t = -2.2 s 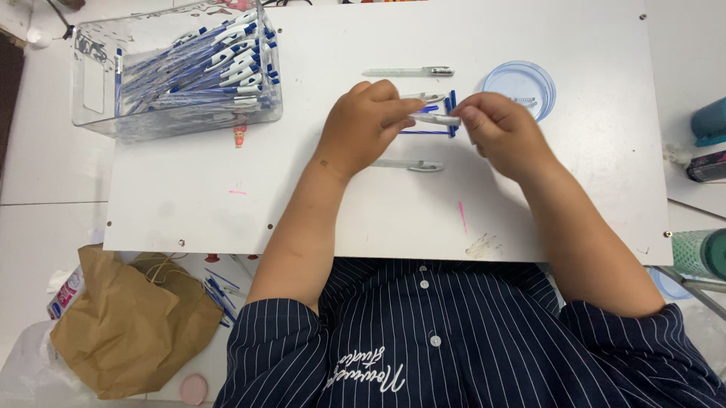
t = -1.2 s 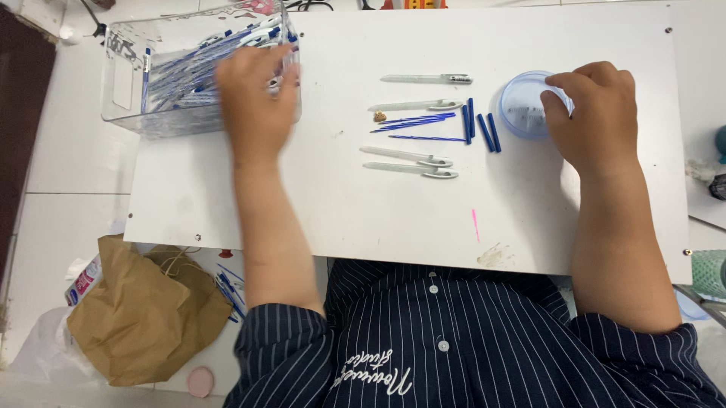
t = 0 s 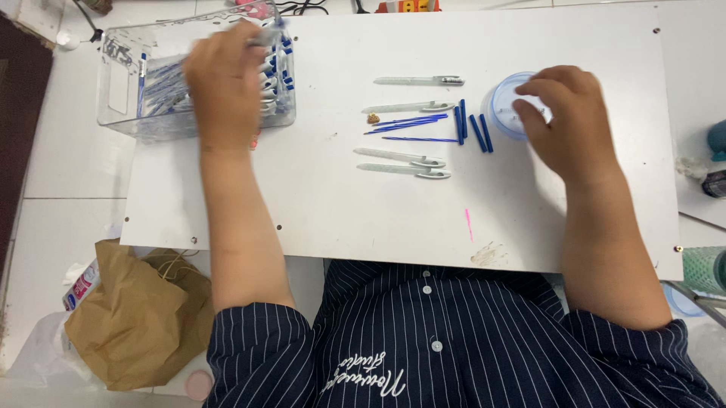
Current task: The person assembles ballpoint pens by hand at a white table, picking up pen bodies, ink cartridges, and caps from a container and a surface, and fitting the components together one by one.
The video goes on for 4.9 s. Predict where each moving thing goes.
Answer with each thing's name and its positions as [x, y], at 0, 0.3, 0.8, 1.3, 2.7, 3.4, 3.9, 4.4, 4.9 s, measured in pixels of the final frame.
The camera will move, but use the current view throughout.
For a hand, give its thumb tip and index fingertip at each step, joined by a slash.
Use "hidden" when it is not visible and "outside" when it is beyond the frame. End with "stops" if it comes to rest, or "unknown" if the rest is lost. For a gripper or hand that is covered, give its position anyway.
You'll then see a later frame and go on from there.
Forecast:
clear pen barrel with white clip: [238, 45] [432, 115] [436, 129] [432, 122] [433, 123] [401, 101] [411, 106] [383, 88] [399, 100]
dark blue pen plunger: [270, 33] [471, 108] [468, 122] [466, 118] [488, 118] [502, 99] [470, 128] stops
thin blue ink refill: hidden hidden hidden hidden hidden hidden [435, 107] [469, 97] [416, 132]
left hand: [258, 48]/[261, 38] [439, 121]/[454, 103] [432, 131]/[455, 116] [413, 130]/[447, 115] [428, 126]/[449, 117] [393, 110]/[413, 95] [397, 117]/[429, 106] [365, 103]/[398, 87] [385, 110]/[417, 100]
right hand: [519, 103]/[519, 90] [496, 113]/[493, 100] [491, 109]/[487, 114] [493, 108]/[492, 114] [510, 100]/[505, 134] [535, 84]/[530, 117] [473, 127]/[486, 117] [520, 104]/[512, 95] [452, 133]/[454, 116]

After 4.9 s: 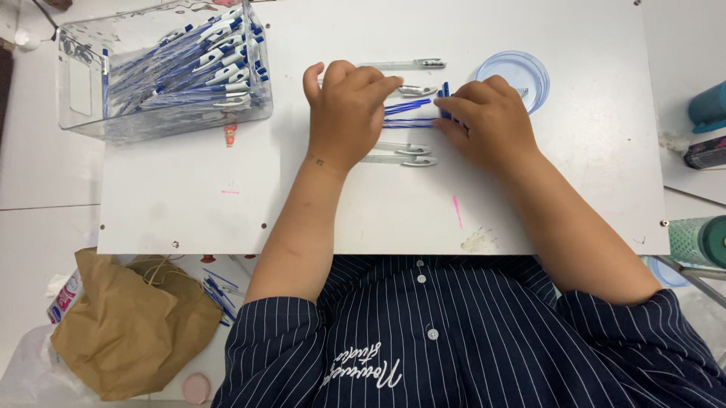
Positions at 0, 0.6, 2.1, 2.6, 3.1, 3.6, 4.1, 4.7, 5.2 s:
clear pen barrel with white clip: [380, 87] [424, 101] [386, 137] stops
clear pen barrel with white clip: hidden hidden hidden [210, 38] [416, 117] [412, 112] [378, 96] [411, 99] [367, 79]
dark blue pen plunger: hidden hidden hidden hidden [450, 107] [455, 104] [465, 92] [462, 98] [459, 103]
left hand: [365, 99]/[398, 87] [427, 101]/[453, 106] [218, 75]/[227, 71] [204, 38]/[212, 34] [424, 123]/[443, 101] [421, 122]/[438, 102] [381, 100]/[403, 87] [444, 108]/[455, 121] [399, 90]/[421, 89]
right hand: [436, 119]/[437, 102] [478, 79]/[456, 111] [530, 68]/[531, 71] [518, 71]/[519, 50] [476, 98]/[467, 100] [478, 90]/[486, 111] [477, 91]/[495, 112] [472, 84]/[441, 127] [472, 91]/[467, 116]

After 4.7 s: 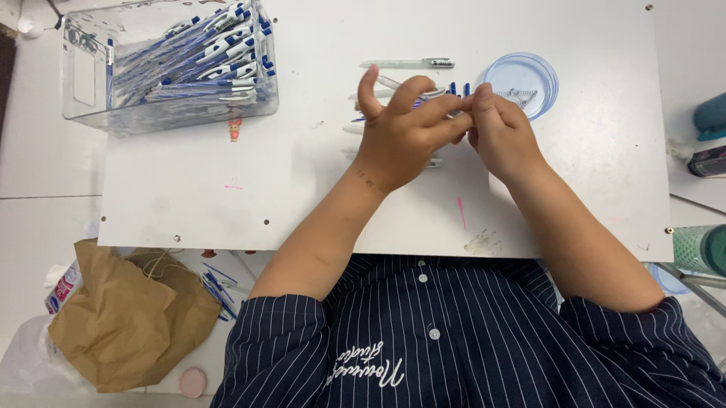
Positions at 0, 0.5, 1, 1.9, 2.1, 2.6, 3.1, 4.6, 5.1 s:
clear pen barrel with white clip: [420, 96] [377, 74] [362, 66] [395, 134] [395, 134] [388, 140] stops
clear pen barrel with white clip: hidden hidden hidden hidden hidden hidden [189, 66] [412, 100] [398, 91]
dark blue pen plunger: hidden hidden hidden hidden hidden hidden hidden [479, 92] [478, 107]
thin blue ink refill: hidden [447, 95] [412, 119] [427, 127] [427, 127] [427, 127] [427, 127] hidden hidden
left hand: [453, 106]/[464, 119] [408, 86]/[431, 85] [374, 77]/[408, 64] [410, 138]/[421, 133] [410, 141]/[419, 137] [225, 60]/[239, 47] [220, 62]/[213, 40] [409, 106]/[408, 112] [389, 96]/[400, 88]
right hand: [482, 82]/[449, 125] [481, 90]/[474, 115] [449, 111]/[448, 116] [528, 77]/[521, 78] [528, 81]/[523, 77] [572, 54]/[567, 57] [532, 72]/[534, 59] [507, 79]/[503, 106] [474, 109]/[493, 122]

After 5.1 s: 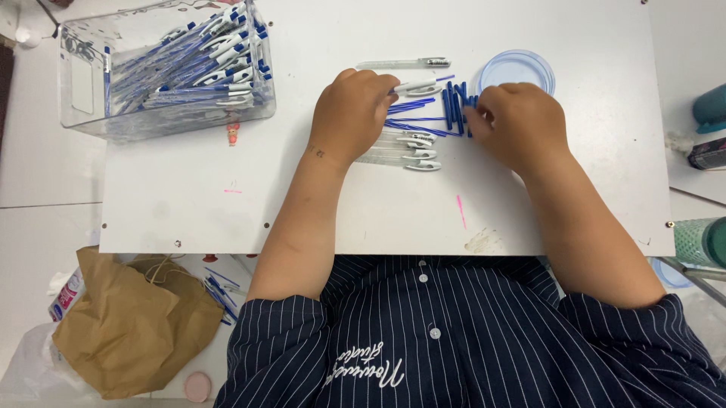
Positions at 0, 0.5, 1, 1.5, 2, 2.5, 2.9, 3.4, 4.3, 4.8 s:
clear pen barrel with white clip: [394, 92] [395, 91] [349, 68] [421, 98] [412, 78] [392, 77] stops
clear pen barrel with white clip: hidden hidden hidden hidden hidden hidden hidden [189, 32] [424, 107] [399, 94]
dark blue pen plunger: hidden hidden hidden hidden hidden hidden hidden hidden [457, 100] [506, 71]
thin blue ink refill: [419, 84] [432, 94] [438, 88] [428, 95] [418, 102] [409, 109] [409, 109] [409, 109] hidden hidden
left hand: [385, 97]/[396, 89] [392, 95]/[410, 88] [343, 70]/[356, 61] [408, 85]/[438, 88] [411, 66]/[427, 64] [392, 84]/[396, 62] [265, 26]/[272, 4] [194, 35]/[202, 27] [421, 114]/[428, 113] [400, 97]/[406, 95]
right hand: [471, 108]/[490, 121] [471, 101]/[472, 103] [486, 92]/[482, 87] [473, 82]/[465, 107] [489, 72]/[489, 110] [515, 68]/[521, 74] [549, 57]/[551, 63] [537, 65]/[539, 71] [475, 100]/[471, 102] [546, 59]/[541, 89]

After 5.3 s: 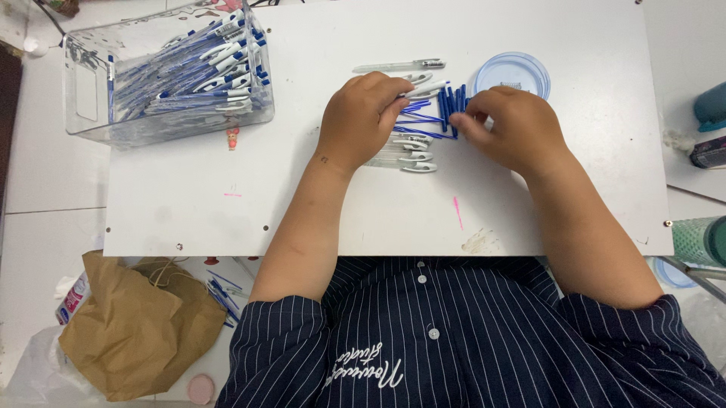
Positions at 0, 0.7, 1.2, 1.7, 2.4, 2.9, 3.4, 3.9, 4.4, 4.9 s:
clear pen barrel with white clip: [402, 95] [386, 81] [383, 75] [433, 106] [382, 75] [376, 73] stops
clear pen barrel with white clip: hidden hidden hidden hidden hidden hidden [200, 70] [406, 106] [413, 120] [401, 109]
dark blue pen plunger: hidden hidden hidden hidden hidden hidden hidden [443, 93] [447, 110] [476, 93]
thin blue ink refill: hidden [451, 90] [409, 113] [411, 113] [413, 114] hidden hidden hidden hidden hidden
left hand: [402, 100]/[411, 89] [389, 82]/[407, 83] [385, 76]/[397, 68] [434, 95]/[457, 104] [388, 81]/[396, 75] [274, 36]/[283, 16] [208, 61]/[212, 82] [410, 104]/[430, 89] [408, 124]/[432, 106] [390, 120]/[421, 99]
right hand: [458, 119]/[474, 124] [489, 77]/[493, 115] [445, 109]/[442, 105] [482, 70]/[469, 108] [517, 60]/[518, 71] [534, 66]/[535, 65] [527, 70]/[529, 74] [483, 90]/[476, 80] [465, 100]/[460, 105] [507, 80]/[509, 106]

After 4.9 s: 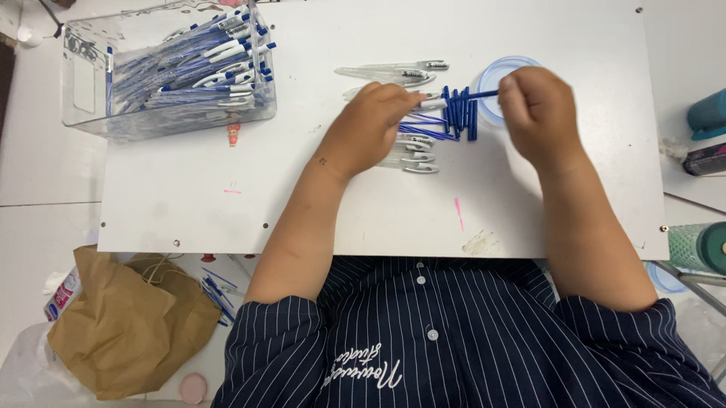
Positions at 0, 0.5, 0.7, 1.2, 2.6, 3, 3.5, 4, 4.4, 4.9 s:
clear pen barrel with white clip: [404, 109] [361, 87] [354, 85] [368, 105] [399, 115] [401, 123] [387, 140] [376, 140] stops
blue pen with white clip: hidden hidden hidden hidden hidden hidden hidden hidden [203, 61] [174, 42]
dark blue pen plunger: [478, 95] [512, 71] [517, 71] [489, 85] hidden hidden [481, 109] stops
thin blue ink refill: hidden [454, 76] [460, 77] [431, 90] hidden hidden hidden hidden hidden hidden
left hand: [393, 120]/[425, 99] [352, 95]/[379, 78] [350, 95]/[373, 76] [368, 108]/[390, 102] [428, 115]/[439, 80] [440, 125]/[448, 69] [403, 145]/[410, 136] [345, 78]/[341, 70] [210, 72]/[213, 57] [179, 50]/[183, 53]
right hand: [510, 82]/[511, 109] [553, 59]/[540, 88] [555, 59]/[544, 88] [521, 71]/[512, 97] [443, 116]/[438, 84] [432, 126]/[438, 128] [520, 90]/[519, 86] [545, 74]/[545, 77] [542, 79]/[545, 81] [535, 79]/[536, 68]

